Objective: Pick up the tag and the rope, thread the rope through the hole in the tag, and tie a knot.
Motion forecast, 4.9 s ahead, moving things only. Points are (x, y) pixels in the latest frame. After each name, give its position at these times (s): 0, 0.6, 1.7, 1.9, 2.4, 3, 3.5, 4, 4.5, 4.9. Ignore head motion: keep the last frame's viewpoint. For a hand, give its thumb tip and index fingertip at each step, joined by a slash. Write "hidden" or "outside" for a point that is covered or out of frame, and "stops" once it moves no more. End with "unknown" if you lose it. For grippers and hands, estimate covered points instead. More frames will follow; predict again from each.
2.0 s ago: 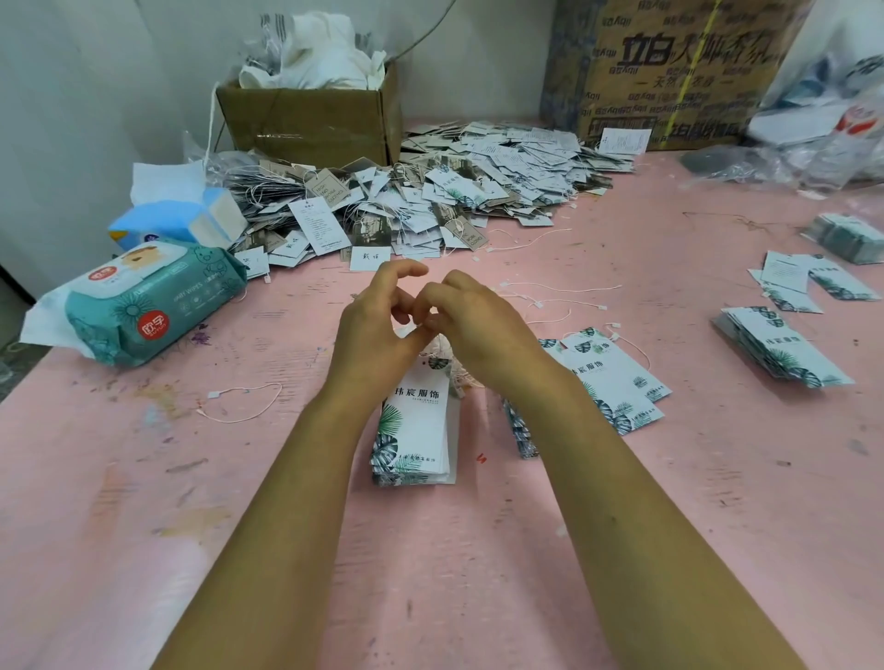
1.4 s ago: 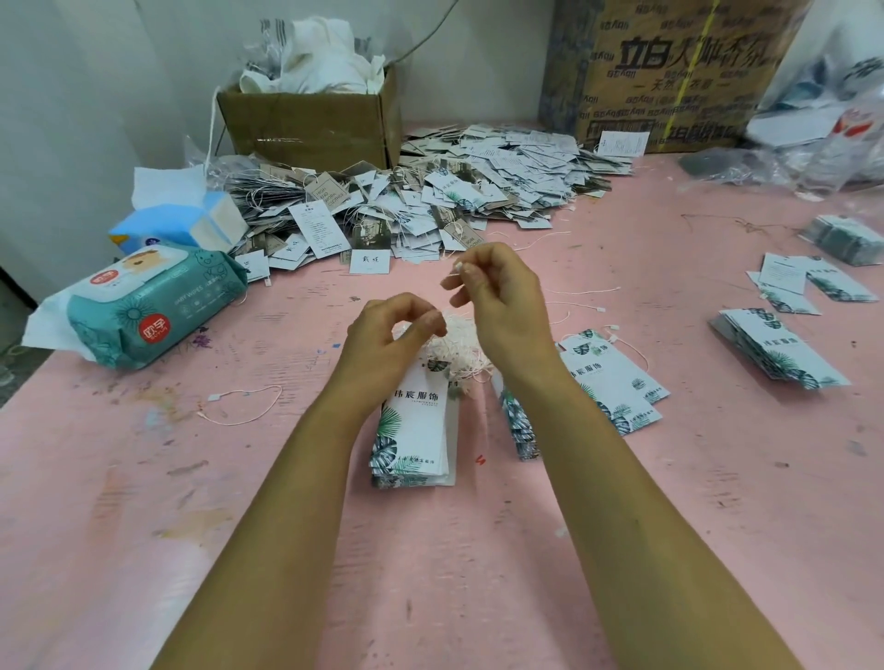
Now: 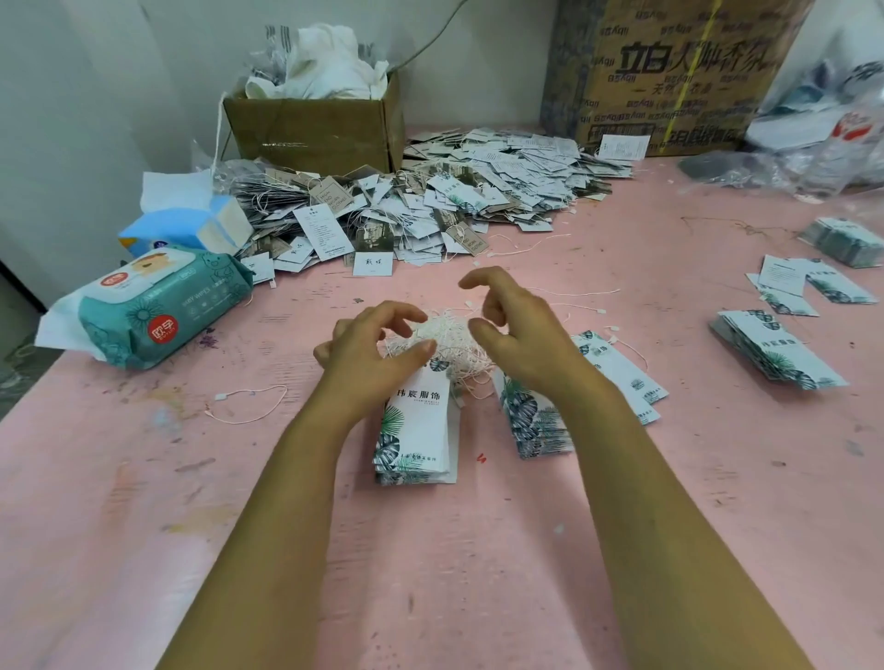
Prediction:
long white leaf-print tag: (416, 421) (415, 411) (420, 369) (434, 368) (457, 393) stops
white leaf-print tag: (528, 407) (537, 389) (524, 349) (495, 369) (469, 374) (464, 369) (463, 368) (464, 369) (465, 370) (464, 376)
left hand: (436, 334)/(431, 321) (419, 357)/(412, 340) (413, 329)/(402, 300) (428, 327)/(417, 296) (459, 340)/(451, 307) (449, 337)/(444, 308) (449, 336)/(447, 305) (452, 334)/(447, 305) (459, 333)/(454, 302) (466, 329)/(470, 312)
right hand: (471, 317)/(457, 281) (517, 382)/(534, 330) (526, 312)/(536, 330) (502, 310)/(508, 344) (468, 324)/(486, 346) (499, 304)/(503, 305) (496, 311)/(498, 287) (479, 315)/(476, 314) (484, 321)/(481, 321) (481, 325)/(482, 326)

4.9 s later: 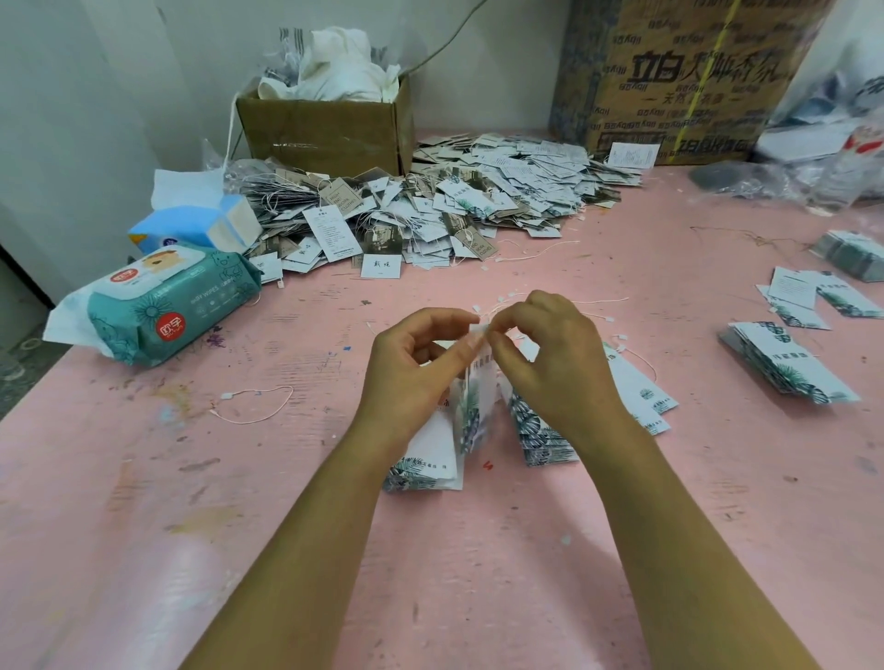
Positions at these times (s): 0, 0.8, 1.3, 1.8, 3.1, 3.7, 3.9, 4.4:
long white leaf-print tag: (467, 392) (474, 389) (472, 372) (461, 373) (474, 385) stops
white leaf-print tag: (475, 383) (479, 383) (476, 366) (466, 367) (478, 381) stops
white tag string: hidden hidden (493, 310) (497, 307) (475, 330) (475, 336) (477, 338) (473, 332)
left hand: (477, 335)/(481, 317) (448, 330)/(458, 336) (421, 315)/(418, 313) (433, 317)/(434, 296) (466, 335)/(472, 331) stops
right hand: (491, 330)/(493, 332) (473, 333)/(463, 322) (512, 317)/(509, 319) (549, 304)/(537, 295) (477, 334)/(477, 323) (475, 342)/(474, 331) (476, 340)/(474, 332) (471, 336)/(469, 326)

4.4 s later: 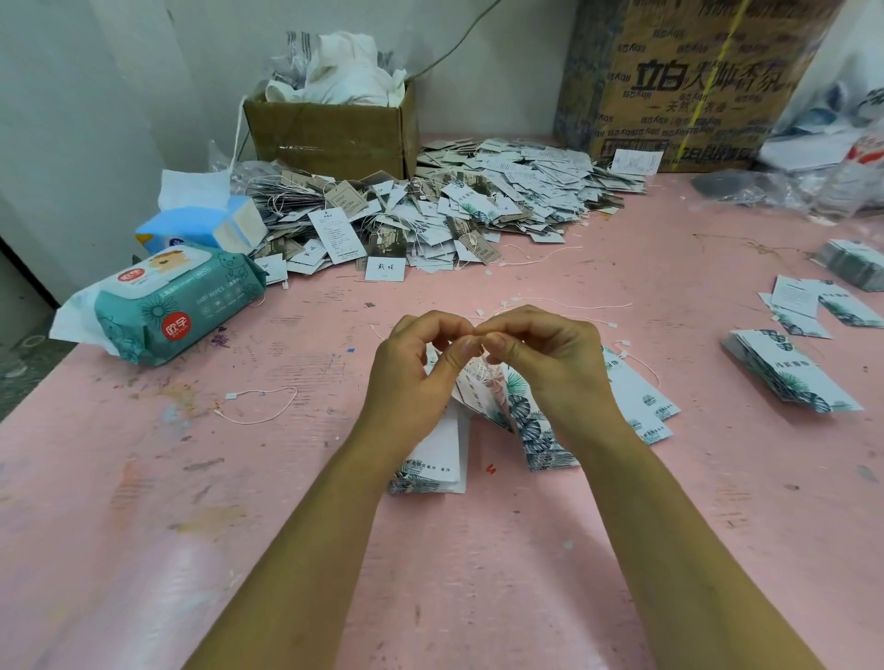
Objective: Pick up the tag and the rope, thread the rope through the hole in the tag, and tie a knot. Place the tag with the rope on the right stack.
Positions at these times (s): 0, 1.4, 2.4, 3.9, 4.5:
long white leaf-print tag: (479, 390) (489, 364) (596, 351) hidden hidden
white leaf-print tag: (483, 387) (495, 358) (599, 346) (611, 431) (611, 431)
white leaf-print tag: (546, 396) (546, 396) (546, 396) (576, 400) (579, 383)
left hand: (476, 340)/(479, 337) (465, 340)/(482, 324) (425, 336)/(435, 326) (425, 346)/(439, 346) (438, 343)/(447, 331)
right hand: (476, 340)/(474, 330) (498, 313)/(494, 316) (611, 320)/(612, 322) (564, 365)/(534, 348) (592, 340)/(565, 335)

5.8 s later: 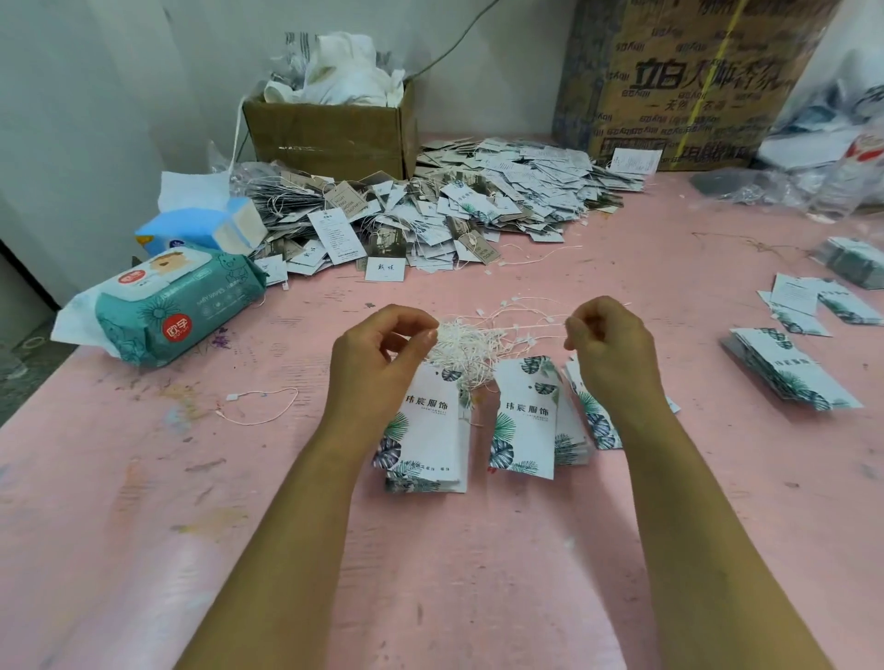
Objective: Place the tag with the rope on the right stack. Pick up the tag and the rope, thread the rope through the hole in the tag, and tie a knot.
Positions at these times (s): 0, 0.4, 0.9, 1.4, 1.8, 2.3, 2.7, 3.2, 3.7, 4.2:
long white leaf-print tag: (423, 423) (423, 423) (422, 421) (421, 411) (425, 393) (446, 390) (447, 392) (473, 409) stops
white leaf-print tag: (525, 417) (525, 417) (525, 419) (531, 401) (540, 380) (542, 393) (567, 346) (485, 389) (479, 394) (475, 393)
white tag string: (508, 327) (472, 350) hidden hidden hidden hidden hidden hidden (494, 326) (498, 316)
left hand: (437, 333)/(441, 323) (475, 353)/(477, 333) (431, 386)/(430, 333) (430, 375)/(432, 344) (428, 355)/(428, 322) (446, 347)/(444, 318) (439, 332)/(450, 315) (479, 356)/(476, 323) (477, 351)/(478, 333) (470, 351)/(477, 330)
right hand: (571, 317)/(566, 321) (476, 371)/(456, 315) (509, 383)/(521, 328) (523, 387)/(524, 347) (546, 354)/(559, 345) (538, 363)/(568, 371) (593, 304)/(604, 336) (497, 325)/(508, 328) (517, 323)/(496, 322) (514, 311)/(515, 308)

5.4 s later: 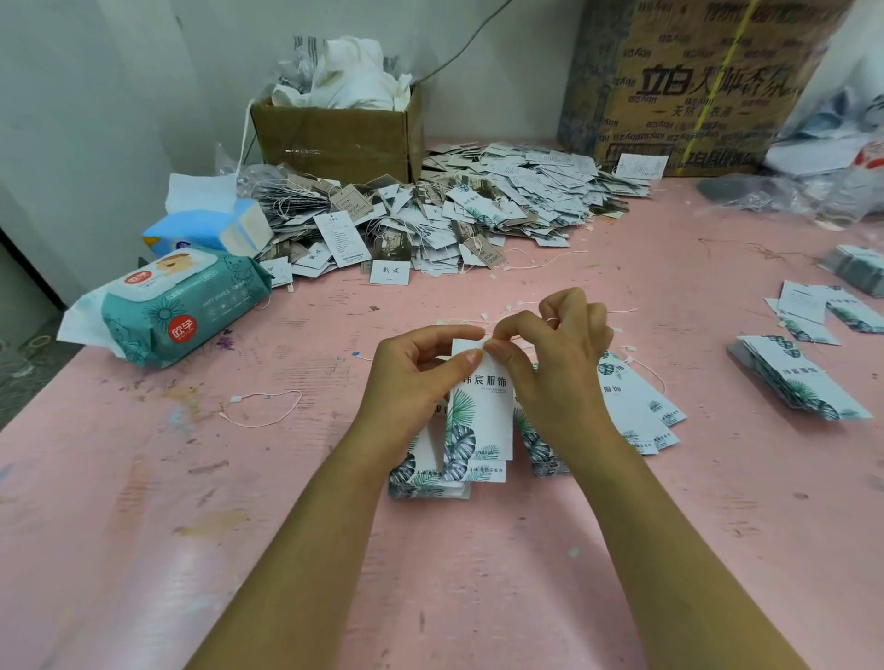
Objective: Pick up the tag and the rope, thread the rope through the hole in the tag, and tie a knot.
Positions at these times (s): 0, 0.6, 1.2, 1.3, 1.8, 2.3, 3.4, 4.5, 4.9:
long white leaf-print tag: (475, 417) (490, 413) (479, 421) (480, 420) (451, 409) (463, 374) (470, 383) (479, 391) (479, 390)
white leaf-print tag: (481, 401) (491, 395) (482, 404) (481, 403) (458, 394) (473, 370) (476, 377) (484, 386) (484, 386)
white tag string: (485, 341) (484, 336) (472, 338) (473, 337) (446, 326) (498, 320) (490, 331) (485, 344) (484, 346)
left hand: (478, 353)/(489, 331) (458, 336)/(488, 317) (472, 360)/(475, 347) (474, 361)/(477, 351) (424, 314)/(430, 318) (433, 326)/(433, 326) (458, 333)/(458, 322) (480, 353)/(484, 353) (481, 353)/(483, 355)
right hand: (489, 333)/(493, 336) (489, 330)/(499, 332) (471, 331)/(477, 330) (466, 331)/(474, 320) (484, 338)/(480, 337) (526, 326)/(549, 349) (518, 339)/(516, 325) (488, 346)/(488, 339) (485, 348)/(484, 342)

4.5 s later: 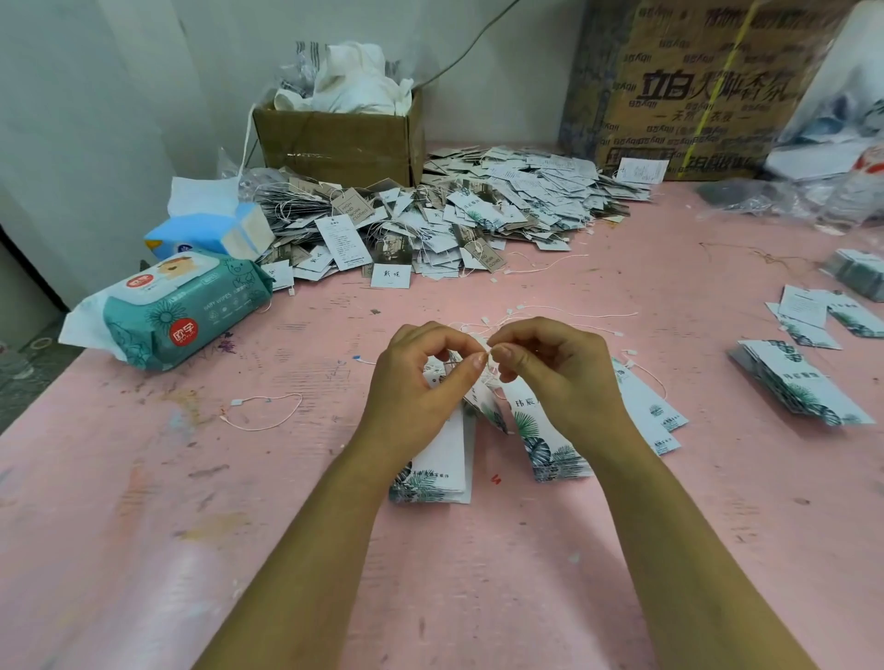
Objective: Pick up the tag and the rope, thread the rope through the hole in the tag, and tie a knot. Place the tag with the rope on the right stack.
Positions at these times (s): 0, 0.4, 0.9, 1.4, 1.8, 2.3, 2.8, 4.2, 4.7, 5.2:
long white leaf-print tag: (479, 395) (479, 395) (481, 397) (478, 398) (478, 396) (470, 383) (493, 358) hidden hidden hidden
white leaf-print tag: (485, 391) (485, 391) (485, 395) (484, 395) (483, 394) (479, 374) (502, 349) (640, 409) stops
white tag string: (486, 348) (485, 351) (489, 356) (481, 356) (478, 346) (444, 327) (487, 347) hidden hidden hidden
left hand: (481, 357)/(485, 358) (482, 357)/(484, 359) (485, 362)/(486, 359) (480, 358)/(480, 357) (476, 351)/(475, 351) (432, 312)/(441, 309) (457, 329)/(469, 336) (454, 364)/(467, 344) (463, 368)/(470, 360) (458, 352)/(474, 321)
right hand: (489, 351)/(489, 343) (486, 353)/(485, 347) (487, 356)/(490, 353) (479, 367)/(480, 359) (483, 351)/(472, 329) (474, 371)/(466, 325) (497, 338)/(507, 329) (557, 342)/(543, 318) (475, 376)/(459, 380) (472, 357)/(456, 348)

